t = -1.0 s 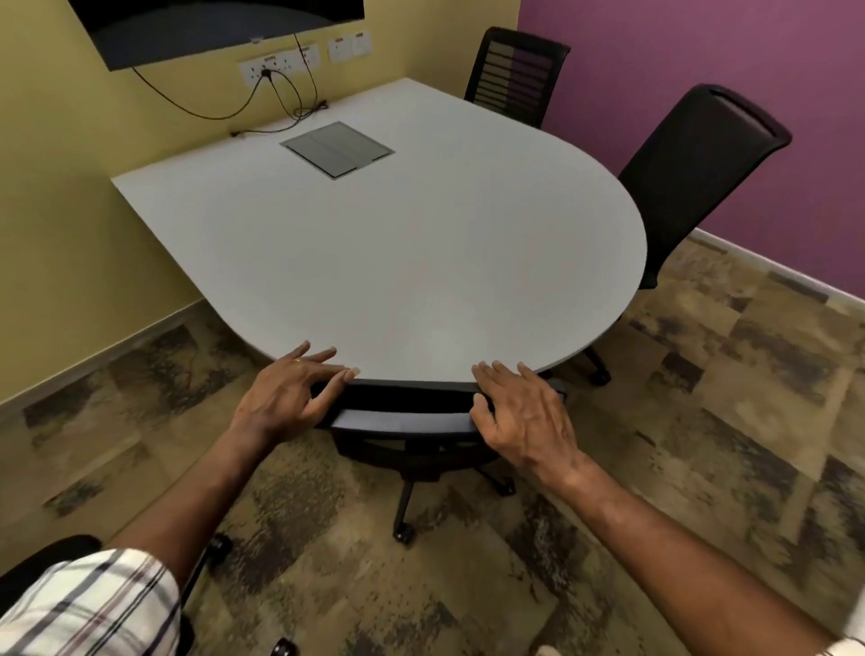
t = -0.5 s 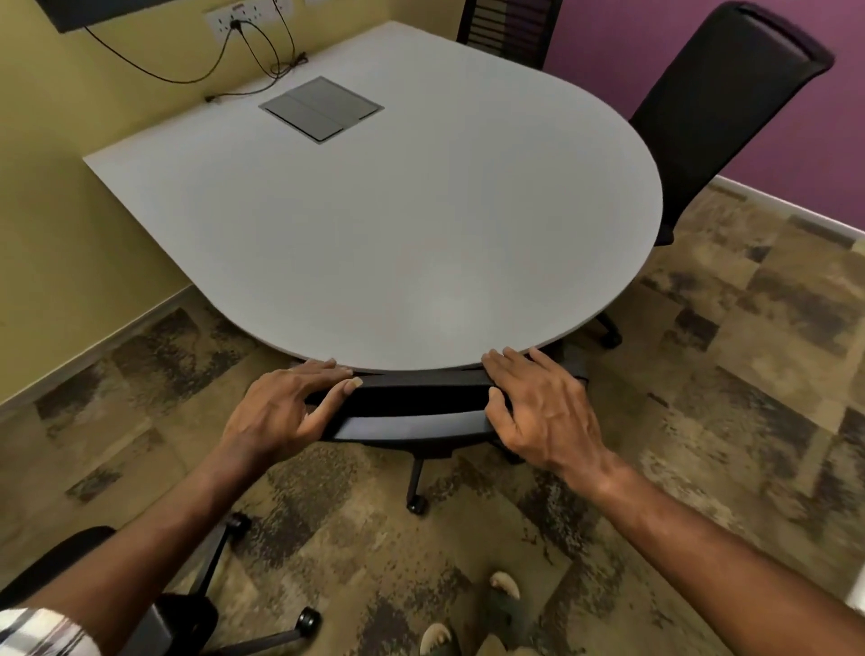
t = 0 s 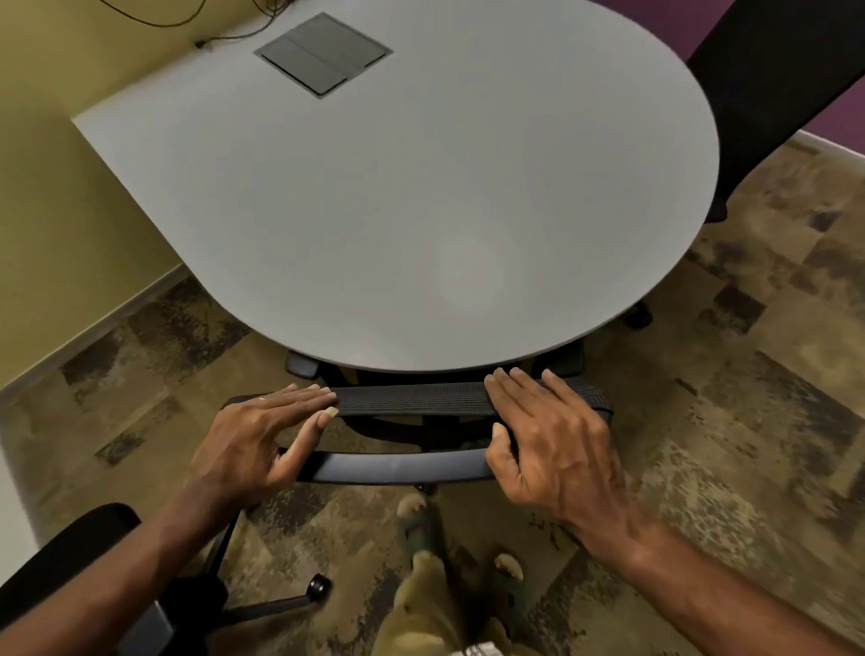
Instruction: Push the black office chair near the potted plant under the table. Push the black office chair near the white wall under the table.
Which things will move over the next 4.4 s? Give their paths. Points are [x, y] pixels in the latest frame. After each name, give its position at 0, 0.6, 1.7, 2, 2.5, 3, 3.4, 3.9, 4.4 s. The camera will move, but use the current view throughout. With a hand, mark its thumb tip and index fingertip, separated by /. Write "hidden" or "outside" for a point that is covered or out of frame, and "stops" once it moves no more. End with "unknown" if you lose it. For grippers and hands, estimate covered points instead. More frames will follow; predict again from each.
black office chair: [412, 440] [376, 413] [374, 392] [381, 389] [404, 366] stops
left hand: [326, 414]/[337, 396] [272, 392]/[289, 375] [183, 370]/[207, 372] [182, 388]/[199, 361] [164, 528]/[147, 450] outside outside outside unknown
right hand: [498, 429]/[497, 382] [432, 404]/[440, 364] [353, 425]/[370, 386] [345, 445]/[377, 391] [373, 509]/[400, 434] outside/[309, 610] outside outside outside

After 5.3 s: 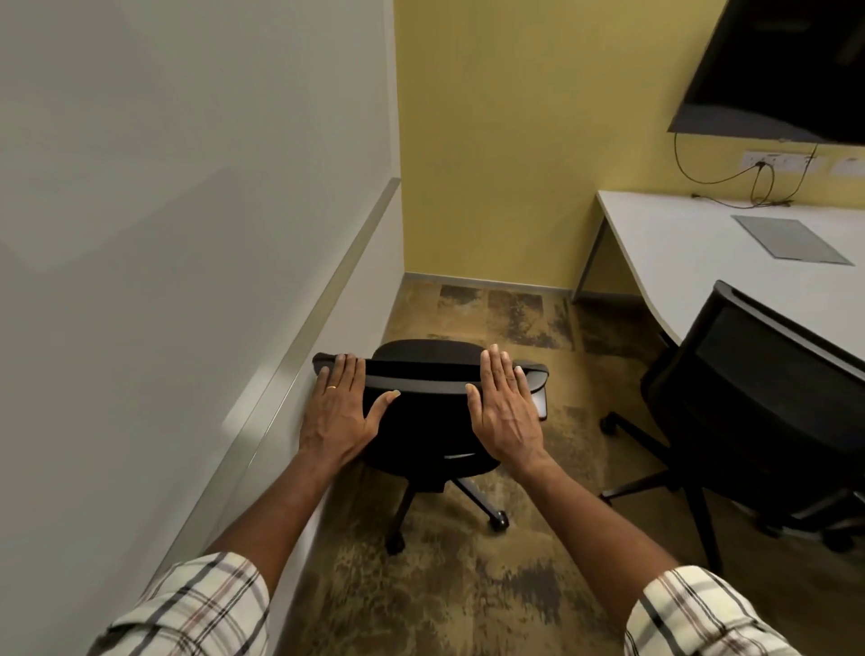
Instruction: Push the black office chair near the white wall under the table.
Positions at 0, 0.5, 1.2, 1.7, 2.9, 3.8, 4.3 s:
black office chair: [426, 417] [434, 410] [439, 352] [465, 323] [527, 280] [594, 262] [600, 256]
left hand: [388, 390]/[356, 356] [399, 351]/[386, 332] [407, 275]/[402, 269] [444, 241]/[439, 243] [500, 187]/[511, 187] [589, 168]/[601, 174] [602, 164]/[614, 170]
right hand: [474, 386]/[489, 353] [474, 357]/[481, 342] [467, 293]/[474, 287] [497, 257]/[501, 258] [523, 204]/[536, 207] [604, 189]/[616, 193] [610, 182]/[622, 189]

